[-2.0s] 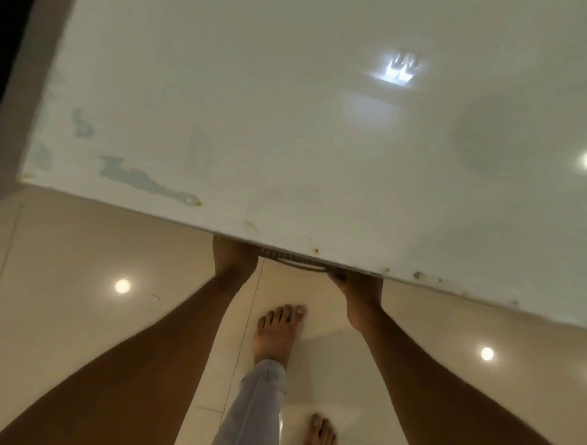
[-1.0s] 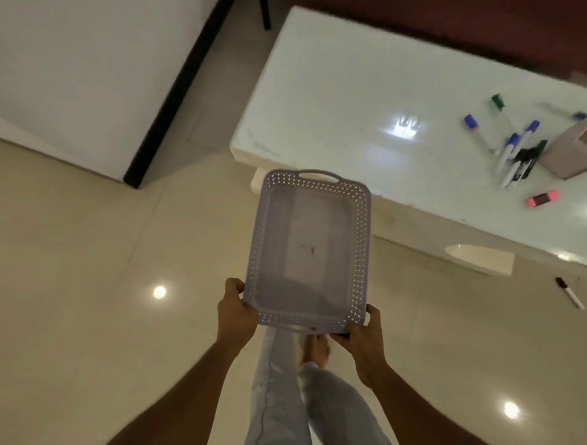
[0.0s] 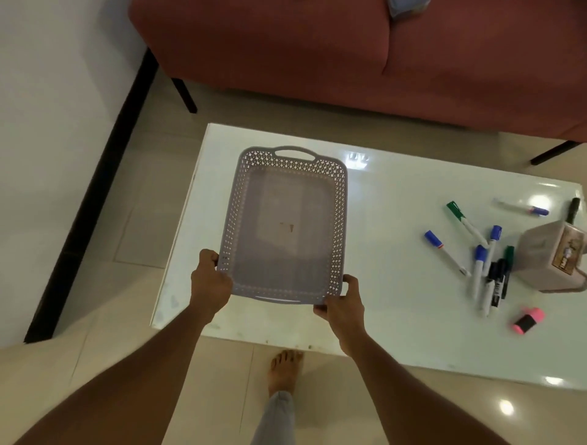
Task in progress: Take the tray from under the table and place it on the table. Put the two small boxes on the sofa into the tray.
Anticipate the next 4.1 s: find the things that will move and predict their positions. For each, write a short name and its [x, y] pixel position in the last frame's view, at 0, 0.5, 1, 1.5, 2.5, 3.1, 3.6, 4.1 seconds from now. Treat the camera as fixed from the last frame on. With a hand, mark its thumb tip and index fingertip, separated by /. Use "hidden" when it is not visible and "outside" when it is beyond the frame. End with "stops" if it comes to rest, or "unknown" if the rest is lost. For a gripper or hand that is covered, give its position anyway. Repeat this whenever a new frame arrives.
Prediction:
left hand: [224, 276]/[219, 264] [227, 270]/[222, 256] [251, 294]/[243, 257] [474, 377]/[492, 326] unknown
right hand: [326, 294]/[335, 279] [322, 286]/[327, 269] [325, 307]/[342, 286] [539, 421]/[537, 392] outside [103, 274]/[155, 219] outside outside

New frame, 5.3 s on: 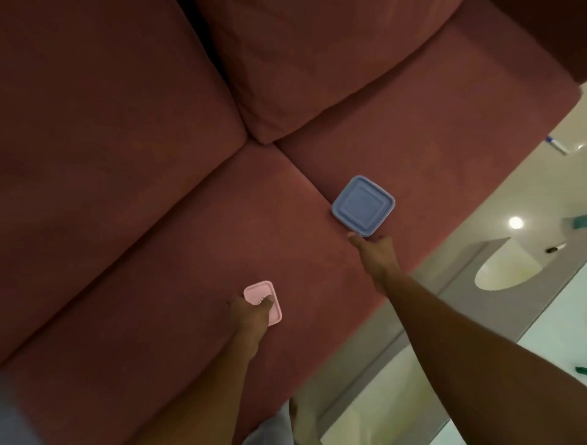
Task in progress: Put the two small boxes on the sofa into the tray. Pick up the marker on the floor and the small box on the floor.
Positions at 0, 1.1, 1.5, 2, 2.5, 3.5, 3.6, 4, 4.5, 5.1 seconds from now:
small pink box: [263, 303] outside outside outside outside outside outside outside outside hidden
square blue box: [363, 206] [468, 413] outside outside outside outside outside outside outside hidden
left hand: [273, 298]/[252, 298] outside outside outside outside outside outside outside outside outside
right hand: [348, 231]/[370, 238] outside/[481, 430] outside outside outside outside outside outside outside outside

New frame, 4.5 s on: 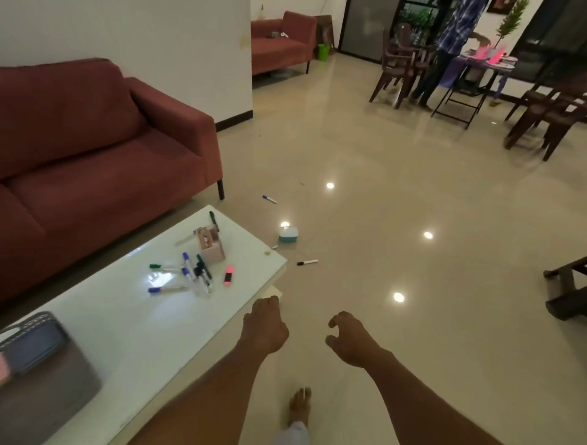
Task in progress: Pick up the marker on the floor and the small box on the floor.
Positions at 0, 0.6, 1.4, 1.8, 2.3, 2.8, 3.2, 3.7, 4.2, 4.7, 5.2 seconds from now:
white marker with black cap: [307, 262] [307, 262] [307, 262] [307, 262] [303, 262] [275, 237] [269, 205] [275, 208] [244, 196] [238, 246] [246, 247]
white marker with black cap: [274, 247] [274, 247] [274, 247] [274, 247] [269, 247] [267, 224] [272, 192] [278, 202] [249, 192] [237, 238] [246, 239]
white marker with blue cap: [270, 199] [270, 199] [270, 199] [270, 199] [270, 199] [270, 199] [271, 198] [273, 205] [241, 196] [230, 235] [233, 237]
left hand: [277, 323]/[276, 305] [356, 203]/[351, 200] [318, 187]/[320, 194] [311, 223]/[310, 229] [302, 255]/[305, 263] [271, 233]/[269, 235] [266, 201]/[264, 203] [273, 205]/[273, 205] [241, 193]/[240, 192] [239, 242]/[237, 248] [257, 233]/[250, 233]
right hand: [327, 339]/[330, 327] [386, 204]/[384, 201] [328, 177]/[324, 180] [299, 216]/[298, 218] [272, 244]/[269, 243] [271, 225]/[270, 223] [271, 196]/[273, 194] [277, 201]/[277, 204] [244, 191]/[245, 196] [236, 232]/[240, 235] [250, 232]/[244, 235]

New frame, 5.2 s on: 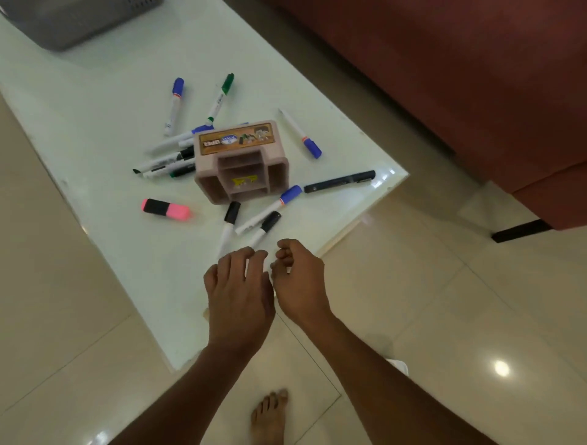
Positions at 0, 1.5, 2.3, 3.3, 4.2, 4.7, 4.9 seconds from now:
teal box with white lid: [399, 367] [402, 417] outside outside outside outside outside
left hand: [263, 280]/[262, 257] [386, 414]/[376, 381] outside outside outside outside outside
right hand: [279, 261]/[277, 244] outside/[423, 429] outside outside outside outside outside

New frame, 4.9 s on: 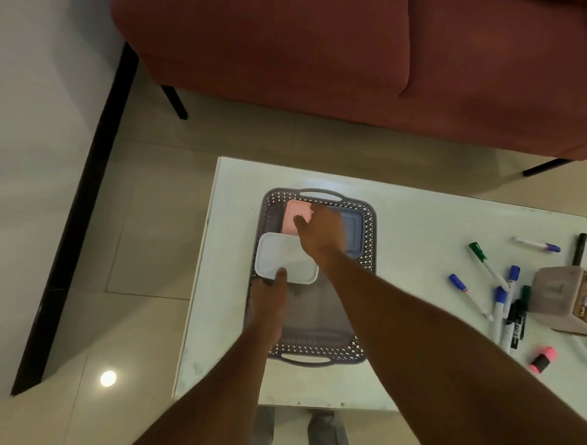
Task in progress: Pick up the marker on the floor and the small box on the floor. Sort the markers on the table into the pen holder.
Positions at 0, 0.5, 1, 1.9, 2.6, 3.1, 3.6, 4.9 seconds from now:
small pink box: [296, 217] [289, 213] [282, 218] [282, 201] stops
teal box with white lid: [286, 258] [290, 260] [286, 260] [282, 242] [276, 233] stops
dusty pink pen holder: [560, 298] [560, 298] [560, 298] [560, 298] [560, 298] [560, 298] [560, 298] [448, 294]
left hand: [285, 268]/[281, 271] [280, 272]/[275, 269] [279, 275]/[278, 274] [288, 263]/[284, 256] [303, 288]/[299, 285] [418, 313]/[418, 299] outside [455, 302]/[440, 304]
right hand: [299, 215]/[309, 212] [295, 220]/[277, 210] [294, 228]/[289, 192] [331, 252]/[331, 253] [327, 280]/[324, 269] [435, 305]/[431, 283] outside [479, 309]/[469, 302]

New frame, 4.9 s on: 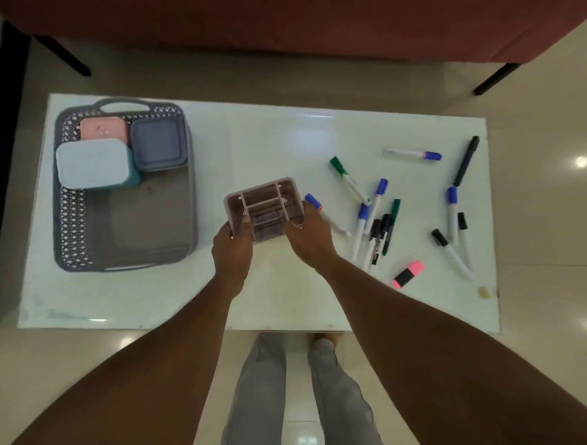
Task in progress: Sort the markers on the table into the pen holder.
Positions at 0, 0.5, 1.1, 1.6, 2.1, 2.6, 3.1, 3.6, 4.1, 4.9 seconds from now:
dusty pink pen holder: [265, 210] [251, 216] stops
white marker with green cap: [349, 180] [349, 180] [349, 180] [332, 180] [271, 168] [273, 183] stops
white marker with blue cap: [327, 215] [327, 215] [327, 215] [322, 203] [267, 202] [272, 194] stops
white marker with blue cap: [360, 232] [360, 232] [360, 232] [360, 232] [360, 232] [360, 232] [360, 232] [354, 224] [350, 208] [279, 222]
white marker with blue cap: [375, 206] [375, 206] [375, 206] [375, 206] [375, 206] [375, 206] [375, 206] [370, 200] [360, 185] [284, 210]
left hand: [248, 212]/[253, 220] [243, 242]/[228, 235] [331, 216]/[319, 216] [332, 210]/[317, 207] [276, 203]/[270, 199] [274, 199]/[268, 191] [279, 196]/[265, 194] [358, 231]/[347, 224] [357, 215]/[352, 212] [285, 224]/[269, 212]
right hand: [287, 219]/[286, 215] [281, 226]/[301, 219] [347, 192]/[349, 181] [336, 192]/[338, 187] [278, 187]/[272, 179] [282, 190]/[271, 176] [304, 194]/[293, 179] [366, 201]/[371, 207] [355, 194]/[355, 201] [291, 213]/[287, 204]

